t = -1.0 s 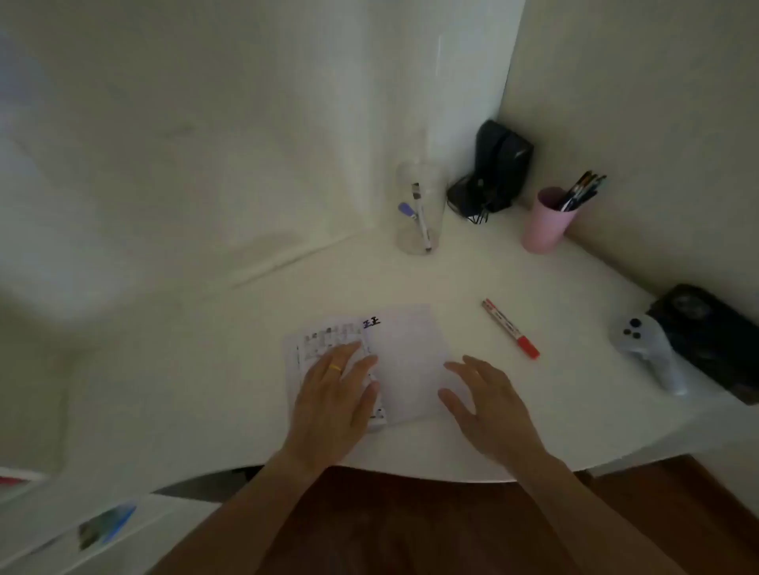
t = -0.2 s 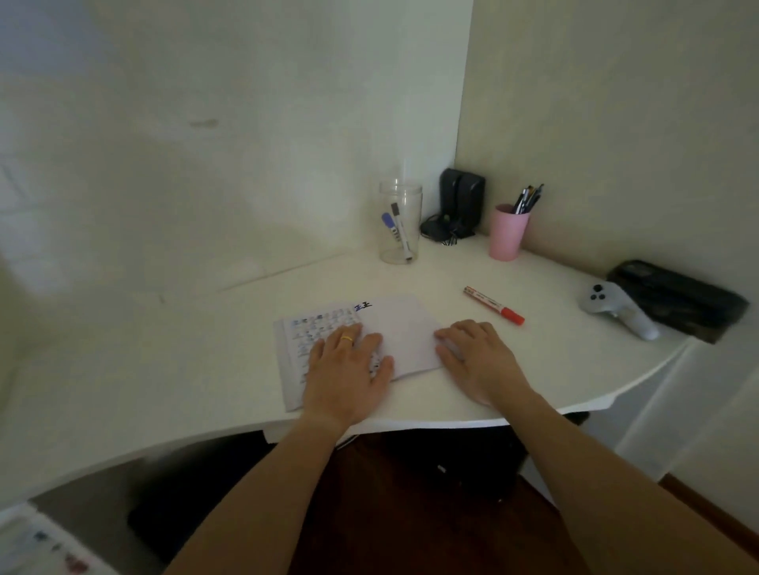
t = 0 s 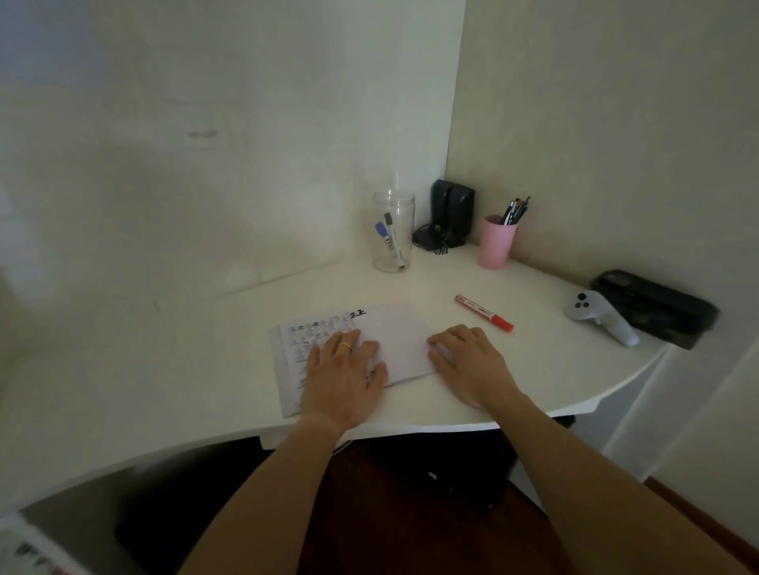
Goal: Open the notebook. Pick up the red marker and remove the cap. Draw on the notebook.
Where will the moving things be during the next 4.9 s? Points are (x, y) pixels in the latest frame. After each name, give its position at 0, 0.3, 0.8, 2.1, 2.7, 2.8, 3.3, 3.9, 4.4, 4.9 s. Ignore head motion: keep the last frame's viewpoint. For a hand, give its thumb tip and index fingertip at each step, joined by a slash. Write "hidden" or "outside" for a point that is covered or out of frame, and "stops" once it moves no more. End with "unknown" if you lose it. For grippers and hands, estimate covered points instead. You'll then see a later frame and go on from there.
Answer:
red marker: (480, 311) (480, 311) (436, 296) (385, 270) (398, 274) (397, 281) (396, 292) stops
red marker cap: (502, 324) hidden hidden (365, 299) (348, 298) (348, 297) (349, 304) stops
left hand: (381, 365)/(376, 350) (383, 363)/(378, 346) (371, 346)/(373, 343) (355, 284)/(348, 309) (344, 290)/(349, 303) (343, 292)/(348, 304) (343, 296)/(347, 309) stops
right hand: (433, 351)/(432, 342) (460, 317)/(462, 301) (447, 305)/(438, 290) (374, 273)/(366, 281) (387, 276)/(383, 276) (382, 286)/(381, 286) (381, 299)/(381, 300) stops

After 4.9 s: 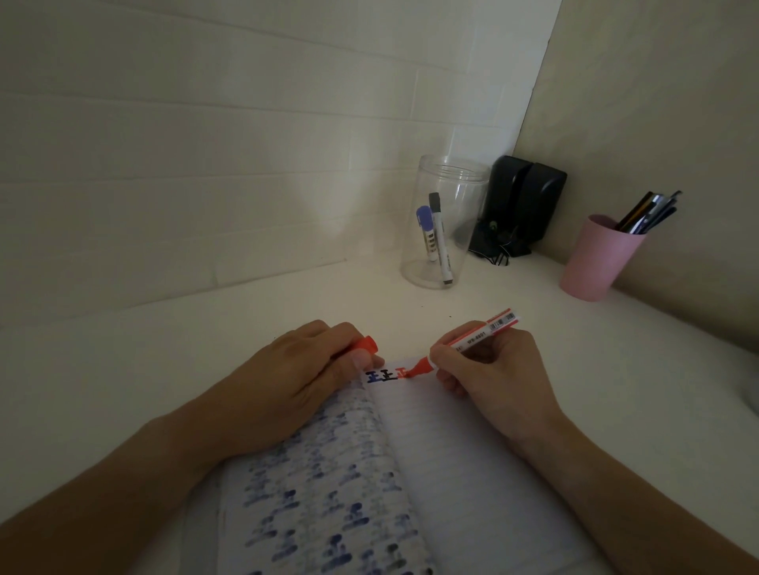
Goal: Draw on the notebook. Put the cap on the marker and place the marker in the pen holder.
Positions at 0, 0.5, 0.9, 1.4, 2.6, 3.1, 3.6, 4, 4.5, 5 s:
red marker: (465, 343) (474, 318) (455, 325) (444, 336) (427, 363) (503, 136) (457, 218) (451, 237) (437, 246) (437, 246)
red marker cap: (365, 346) (362, 345) (347, 336) (365, 344) (425, 296) (557, 105) (467, 177) (459, 196) (457, 212) (457, 212)
left hand: (363, 351)/(362, 371) (366, 348)/(368, 358) (358, 344)/(358, 334) (371, 347)/(362, 341) (364, 335)/(373, 287) (339, 323)/(352, 292) (336, 326)/(347, 294) (340, 329)/(349, 298) (349, 342)/(357, 316) (360, 375)/(364, 358)
right hand: (438, 354)/(434, 358) (448, 323)/(451, 312) (455, 325)/(431, 316) (438, 341)/(415, 324) (429, 357)/(428, 289) (523, 127)/(575, 83) (464, 152)/(464, 145) (473, 173)/(482, 159) (461, 218)/(458, 211) (444, 384)/(447, 363)

